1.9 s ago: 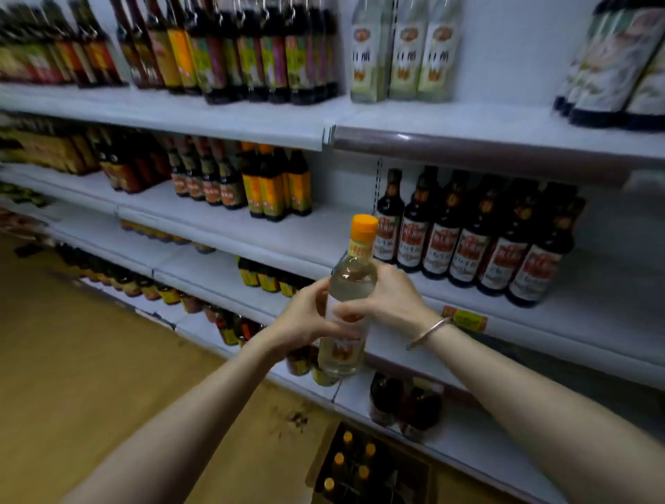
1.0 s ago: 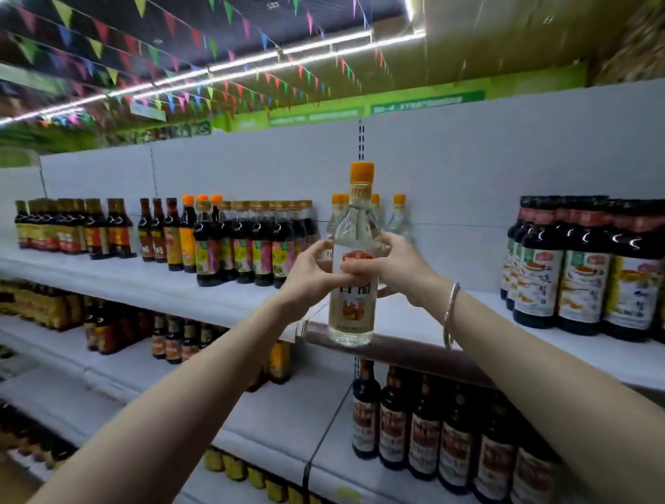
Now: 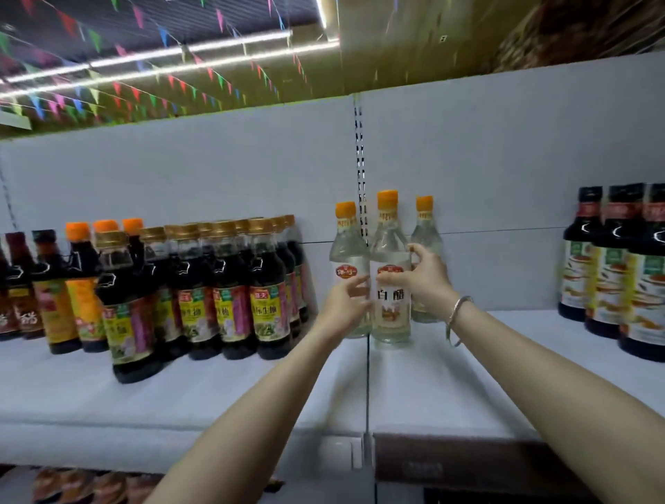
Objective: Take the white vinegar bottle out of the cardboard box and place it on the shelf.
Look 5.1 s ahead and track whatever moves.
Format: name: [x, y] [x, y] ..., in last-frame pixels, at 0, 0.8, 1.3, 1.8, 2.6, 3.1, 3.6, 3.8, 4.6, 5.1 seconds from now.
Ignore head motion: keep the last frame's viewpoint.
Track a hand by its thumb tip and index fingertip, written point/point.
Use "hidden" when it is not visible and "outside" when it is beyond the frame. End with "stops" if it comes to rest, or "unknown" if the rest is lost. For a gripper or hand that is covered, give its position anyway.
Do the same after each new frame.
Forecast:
left hand: [375, 302]/[368, 275] [383, 304]/[374, 271] [388, 310]/[375, 271] [408, 303]/[401, 291] outside outside outside outside outside outside
right hand: [373, 277]/[397, 249] [379, 273]/[394, 254] [378, 272]/[395, 254] [415, 289]/[424, 281] outside outside outside outside outside outside

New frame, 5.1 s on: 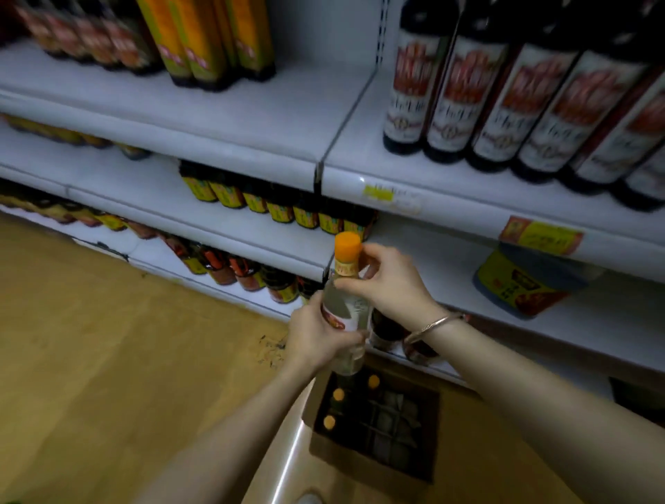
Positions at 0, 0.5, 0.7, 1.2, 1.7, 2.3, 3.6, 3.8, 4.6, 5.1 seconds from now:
white vinegar bottle with orange cap: [346, 307] hidden hidden hidden hidden outside outside outside outside outside
left hand: [366, 330]/[341, 295] outside unknown

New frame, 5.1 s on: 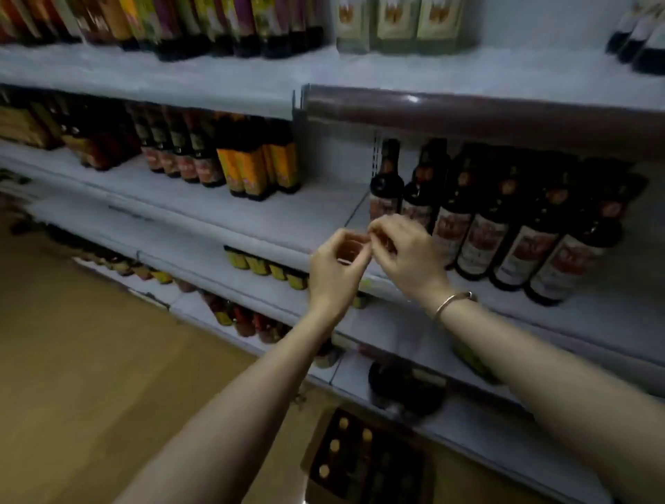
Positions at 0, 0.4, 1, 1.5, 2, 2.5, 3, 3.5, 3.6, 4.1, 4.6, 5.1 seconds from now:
white vinegar bottle with orange cap: [365, 444] [365, 444] [360, 449] [364, 450] [363, 448] [366, 436] [360, 397] [363, 293] [376, 237] outside outside outside
left hand: [370, 236]/[369, 239] [334, 437]/[333, 432] [329, 485]/[329, 465] [324, 486]/[332, 474] [334, 482]/[333, 469] [369, 460]/[358, 419] [368, 426]/[356, 391] [371, 322]/[362, 291] [391, 274]/[349, 218] [446, 68]/outside outside [338, 24]/outside
right hand: [373, 233]/[373, 232] [365, 422]/[368, 418] [365, 456]/[362, 439] [361, 454]/[364, 444] [361, 448]/[365, 444] [366, 426]/[375, 424] [354, 376]/[359, 362] [339, 305]/[350, 253] [343, 244]/[361, 186] outside outside outside

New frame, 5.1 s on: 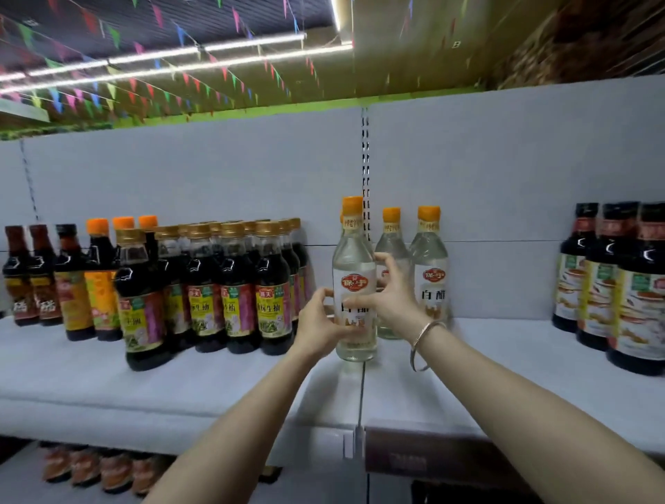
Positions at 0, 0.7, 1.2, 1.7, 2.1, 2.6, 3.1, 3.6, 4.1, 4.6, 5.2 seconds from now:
left hand: [365, 333]/[343, 302] [359, 330]/[341, 303] [361, 326]/[344, 302] [362, 327]/[348, 298] [370, 310]/[344, 273] [442, 478]/[441, 465] outside outside outside outside outside
right hand: [341, 305]/[364, 259] [335, 305]/[359, 263] [337, 301]/[361, 261] [338, 300]/[367, 259] [358, 286]/[380, 267] [428, 468]/[426, 455] outside outside outside outside outside

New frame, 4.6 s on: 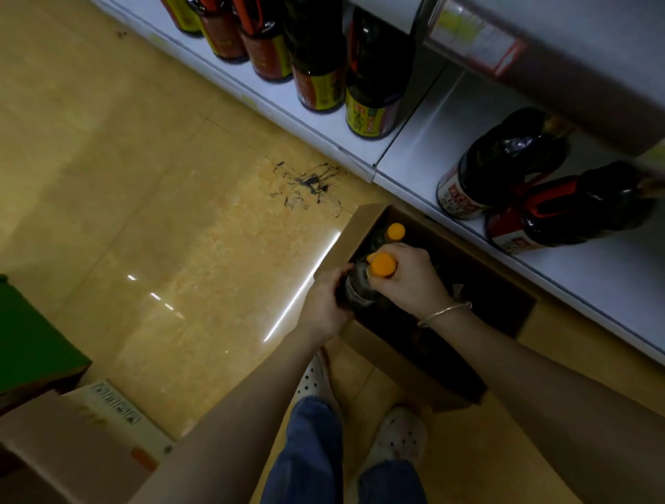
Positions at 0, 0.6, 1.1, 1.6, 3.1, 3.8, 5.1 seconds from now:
white vinegar bottle with orange cap: [363, 284] [427, 233] hidden hidden hidden hidden hidden
left hand: [358, 306]/[353, 265] [441, 293]/[400, 223] unknown
right hand: [369, 278]/[372, 267] [428, 159]/[440, 155] unknown

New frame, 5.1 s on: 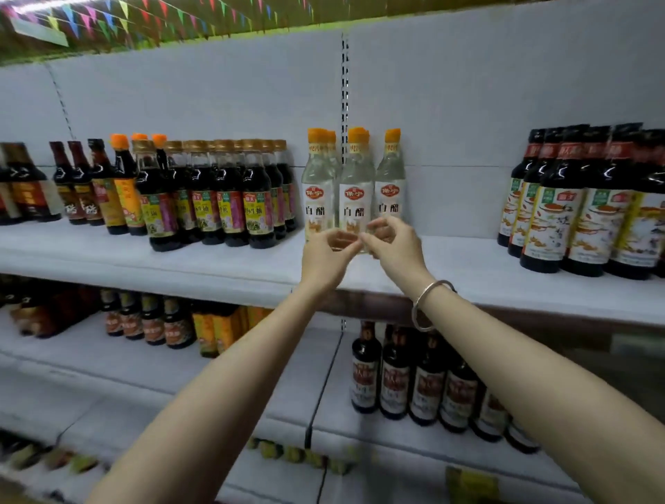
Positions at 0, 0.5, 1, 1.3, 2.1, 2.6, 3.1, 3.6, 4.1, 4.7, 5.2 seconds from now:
white vinegar bottle with orange cap: outside outside outside outside outside outside [381, 473] [381, 259] [368, 204] [369, 205] [377, 205]
left hand: [364, 240]/[360, 239] [368, 489]/[366, 489] outside outside outside outside outside/[361, 443] [393, 303]/[363, 253] [373, 234]/[366, 207] [378, 230]/[372, 209] [383, 251]/[369, 212]
right hand: [360, 234]/[366, 230] [367, 487]/[369, 488] outside outside outside outside [368, 478]/[368, 417] [348, 280]/[367, 227] [355, 218]/[371, 189] [359, 218]/[374, 190] [365, 234]/[393, 214]

